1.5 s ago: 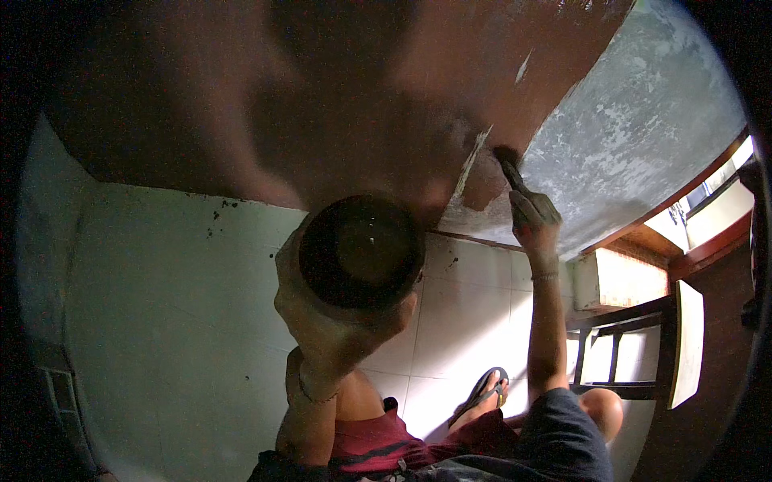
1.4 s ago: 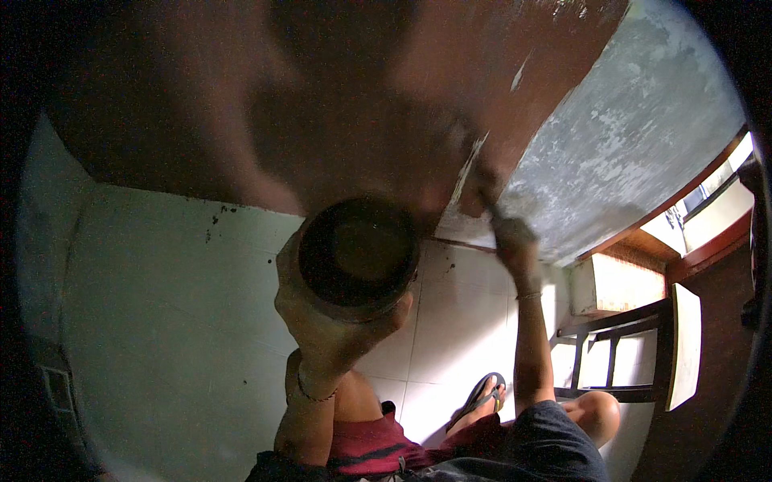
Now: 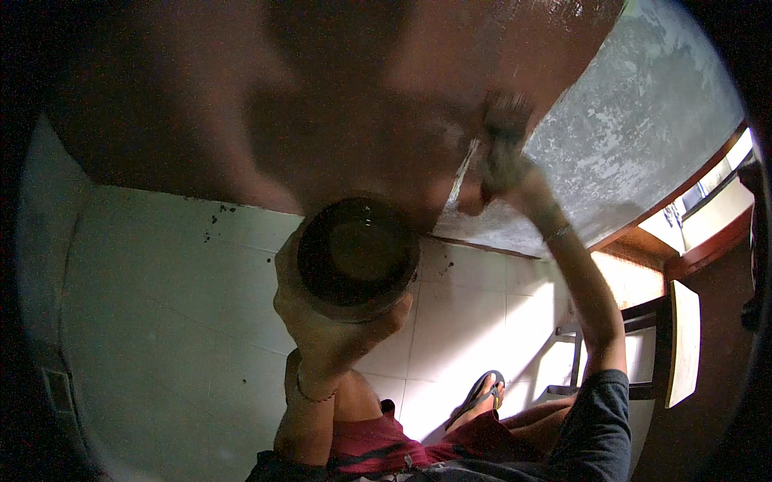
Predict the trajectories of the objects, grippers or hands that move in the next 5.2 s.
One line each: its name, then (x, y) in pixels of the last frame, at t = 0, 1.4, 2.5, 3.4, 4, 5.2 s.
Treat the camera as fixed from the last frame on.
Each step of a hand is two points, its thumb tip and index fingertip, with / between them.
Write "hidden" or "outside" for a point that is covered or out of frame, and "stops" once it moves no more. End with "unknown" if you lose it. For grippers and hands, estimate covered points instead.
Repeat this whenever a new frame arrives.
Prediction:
paintbrush with red-tipped handle: (502, 142) (470, 207) (484, 167) (447, 225) (448, 231) (568, 106)
left hand: (400, 293)/(318, 224) (403, 302)/(310, 223) (403, 307)/(308, 230) (414, 306)/(315, 225) (407, 305)/(314, 230) (412, 294)/(334, 217)
right hand: (491, 173)/(481, 151) (468, 227)/(469, 217) (473, 202)/(475, 190) (443, 246)/(444, 242) (434, 249)/(432, 236) (573, 91)/(583, 84)

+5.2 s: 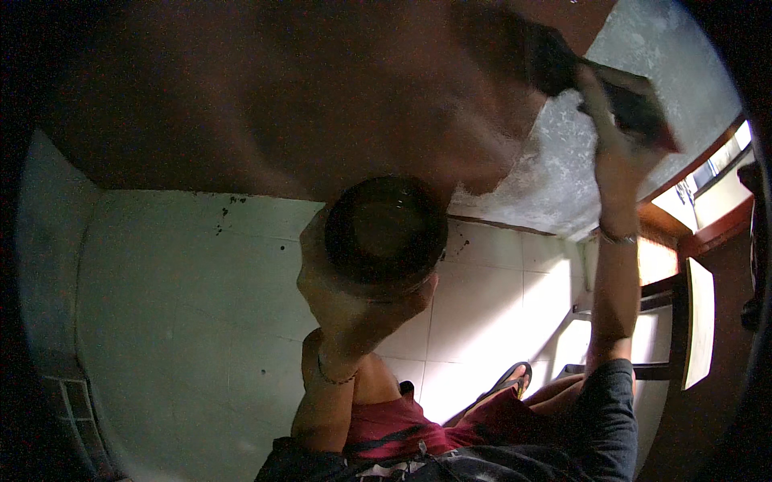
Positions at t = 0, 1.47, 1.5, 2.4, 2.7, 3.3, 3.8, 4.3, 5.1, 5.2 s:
round brown paint container: (385, 237) (506, 242) (506, 242) (500, 230) (501, 229) (501, 225) (496, 225) (495, 227) (496, 237) (495, 238)
paintbrush with red-tipped handle: (579, 76) (578, 197) (578, 197) (571, 184) (561, 180) (589, 170) (599, 155) (620, 140) (649, 136) (648, 137)
left hand: (432, 272)/(349, 195) (520, 275)/(489, 205) (519, 274)/(490, 205) (512, 267)/(478, 196) (511, 263)/(481, 193) (517, 255)/(485, 183) (511, 254)/(481, 183) (510, 260)/(476, 193) (514, 271)/(474, 205) (516, 273)/(473, 208)
right hand: (583, 61)/(592, 54) (546, 214)/(568, 195) (545, 213)/(567, 194) (543, 194)/(564, 185) (532, 196)/(552, 182) (592, 156)/(610, 143) (610, 141)/(626, 131) (651, 123)/(655, 115) (690, 130)/(688, 123) (687, 133)/(684, 124)

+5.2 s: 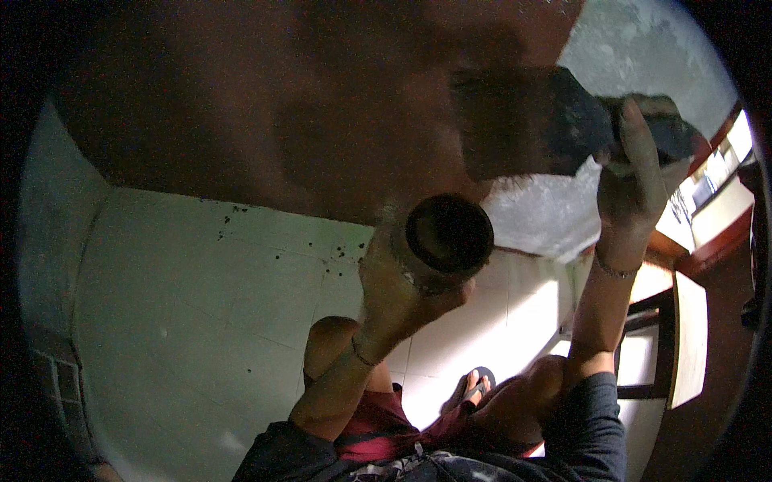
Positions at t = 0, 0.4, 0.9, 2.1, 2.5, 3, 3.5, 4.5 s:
round brown paint container: (444, 243) (431, 236) (436, 237) (421, 231) (411, 228) (409, 224) (407, 222) (386, 218)
paintbrush with red-tipped handle: (579, 125) (579, 124) (564, 131) (500, 172) (485, 175) (476, 184) (478, 179) (464, 175)
left hand: (467, 279)/(421, 214) (461, 274)/(412, 208) (468, 268)/(420, 202) (453, 258)/(399, 195) (449, 253)/(389, 190) (451, 250)/(388, 182) (444, 249)/(384, 188) (429, 248)/(365, 186)
right hand: (626, 112)/(623, 105) (617, 109)/(616, 99) (615, 124)/(612, 106) (507, 155)/(531, 140) (491, 165)/(508, 158) (474, 173)/(492, 168) (471, 169)/(491, 165) (491, 161)/(491, 165)

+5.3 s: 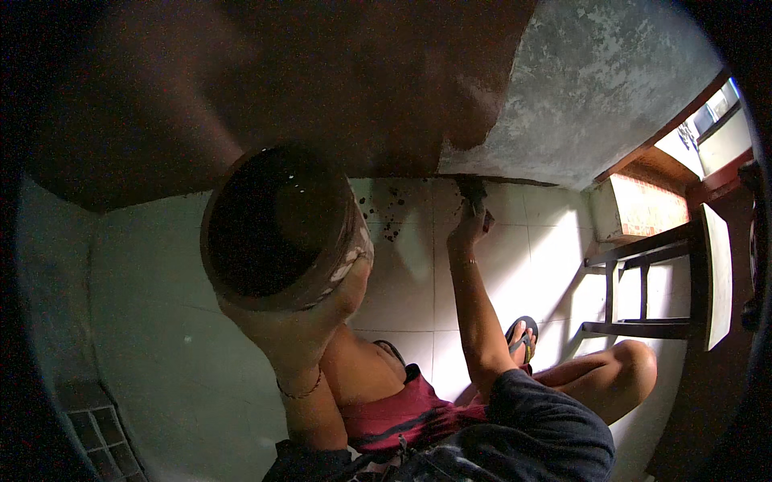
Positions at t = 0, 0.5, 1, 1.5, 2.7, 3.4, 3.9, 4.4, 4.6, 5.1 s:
round brown paint container: (286, 229) (292, 216) (297, 215) (311, 219) (317, 229) (320, 229) (318, 236) (324, 230) (320, 231) (325, 235)
paintbrush with red-tipped handle: (475, 201) (473, 192) (467, 198) (461, 185) (458, 188) (468, 190) (472, 161) (470, 191) (464, 189) (464, 191)
left hand: (359, 266)/(279, 197) (368, 267)/(262, 186) (373, 263)/(267, 179) (387, 272)/(289, 180) (395, 285)/(283, 204) (399, 285)/(287, 199) (399, 288)/(284, 202) (400, 286)/(279, 193) (399, 289)/(295, 203) (403, 290)/(294, 202)
right hand: (479, 204)/(480, 207) (477, 192)/(479, 198) (471, 191)/(469, 191) (468, 186)/(459, 180) (468, 189)/(459, 188) (483, 184)/(472, 180) (473, 167)/(479, 159) (474, 197)/(469, 191) (475, 192)/(469, 186) (470, 185)/(463, 181)

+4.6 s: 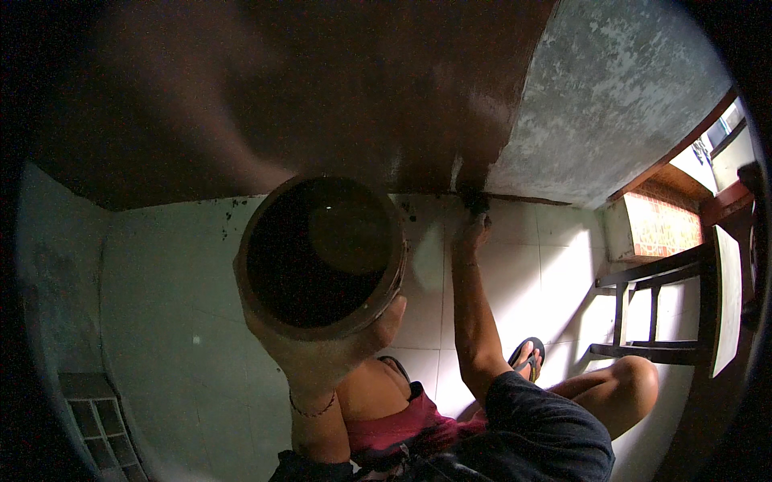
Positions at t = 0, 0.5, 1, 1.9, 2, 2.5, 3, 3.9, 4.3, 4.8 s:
paintbrush with red-tipped handle: (476, 206) (475, 209) (487, 180) (505, 158) (514, 154) (460, 207) (459, 206) (452, 191) (461, 206) (460, 196)
left hand: (398, 316)/(295, 228) (401, 316)/(294, 228) (392, 319)/(277, 238) (410, 322)/(304, 230) (405, 317)/(297, 231) (394, 323)/(269, 241) (374, 331)/(242, 259) (370, 329)/(240, 264) (370, 328)/(243, 264) (370, 326)/(246, 261)
right hand: (487, 209)/(481, 203) (482, 203)/(475, 198) (488, 183)/(490, 174) (506, 169)/(503, 161) (509, 183)/(512, 174) (465, 209)/(463, 204) (465, 208)/(462, 204) (455, 191)/(449, 190) (457, 208)/(468, 201) (463, 203)/(460, 200)

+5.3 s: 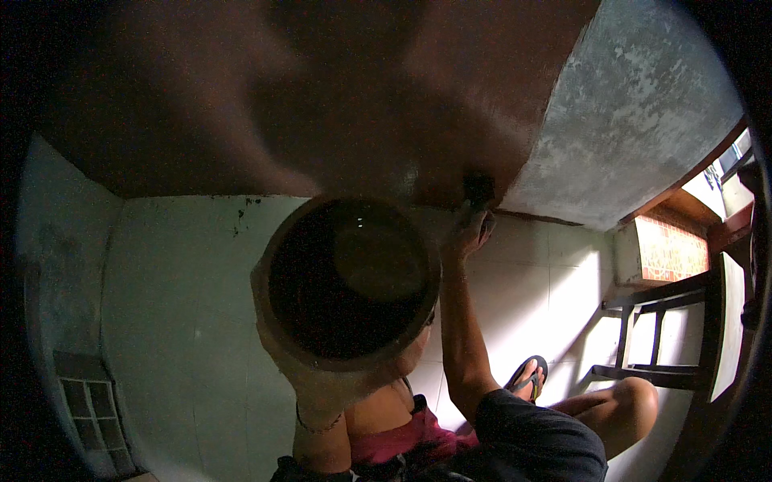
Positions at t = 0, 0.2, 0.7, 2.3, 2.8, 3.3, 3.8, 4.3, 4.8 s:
round brown paint container: (350, 281) (351, 272) (344, 264) (355, 257) (421, 227) (555, 236) (608, 224) (649, 230) (616, 264)
paintbrush with red-tipped handle: (480, 199) (475, 199) (481, 182) (491, 154) (650, 135) (636, 191) (666, 194) (710, 181) (704, 217)
left hand: (384, 335)/(263, 265) (389, 334)/(270, 261) (415, 316)/(307, 229) (422, 311)/(323, 212) (466, 269)/(390, 182) (589, 275)/(553, 196) (622, 249)/(596, 190) (655, 260)/(640, 186) (627, 295)/(604, 219)
right hand: (476, 214)/(477, 210) (465, 201)/(475, 199) (468, 201)/(472, 194) (499, 187)/(494, 176) (687, 101)/(679, 96) (646, 179)/(663, 147) (664, 209)/(670, 188) (710, 172)/(713, 135) (711, 199)/(713, 164)

